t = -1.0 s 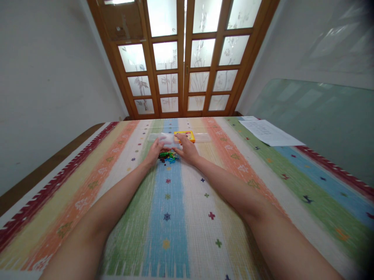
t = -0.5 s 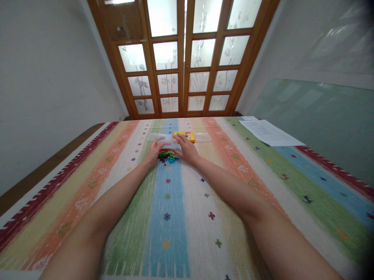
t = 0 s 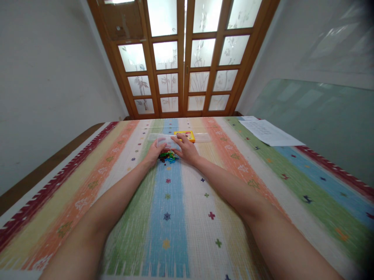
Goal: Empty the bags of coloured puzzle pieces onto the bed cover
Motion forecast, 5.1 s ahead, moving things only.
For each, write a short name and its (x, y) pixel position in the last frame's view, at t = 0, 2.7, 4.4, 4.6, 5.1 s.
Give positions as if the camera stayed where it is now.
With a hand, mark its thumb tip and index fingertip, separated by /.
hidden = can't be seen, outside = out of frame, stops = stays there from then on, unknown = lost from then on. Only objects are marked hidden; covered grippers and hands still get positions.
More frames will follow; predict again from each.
small translucent plastic container: (167, 142) (163, 138) (134, 135) stops
yellow puzzle box: (186, 137) (183, 137) (156, 136) stops
long clear plastic tray: (180, 138) (176, 137) (151, 136) stops
left hand: (166, 143)/(165, 139) (151, 135)/(148, 136) (125, 139)/(124, 138) (148, 148)/(150, 145) (181, 157)/(178, 151)
right hand: (173, 149)/(171, 138) (197, 138)/(198, 136) (179, 138)/(176, 135) (185, 142)/(182, 140) (186, 145)/(184, 143)

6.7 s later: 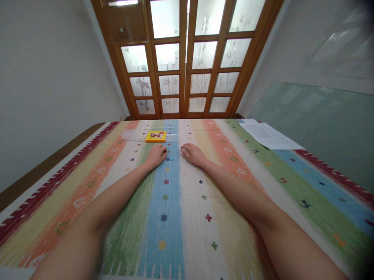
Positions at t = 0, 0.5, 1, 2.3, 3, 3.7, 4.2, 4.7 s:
pile of coloured puzzle pieces: (164, 155) (164, 154) hidden (144, 151) (145, 151) hidden hidden hidden
left hand: (166, 153)/(166, 154) (168, 156)/(167, 154) (168, 153)/(166, 153) (149, 152)/(148, 151) (149, 151)/(147, 149) (147, 148)/(146, 149) stops
right hand: (182, 151)/(180, 150) (175, 159)/(170, 158) (180, 152)/(178, 154) (180, 147)/(180, 141) (173, 146)/(175, 137) (171, 148)/(171, 138) stops

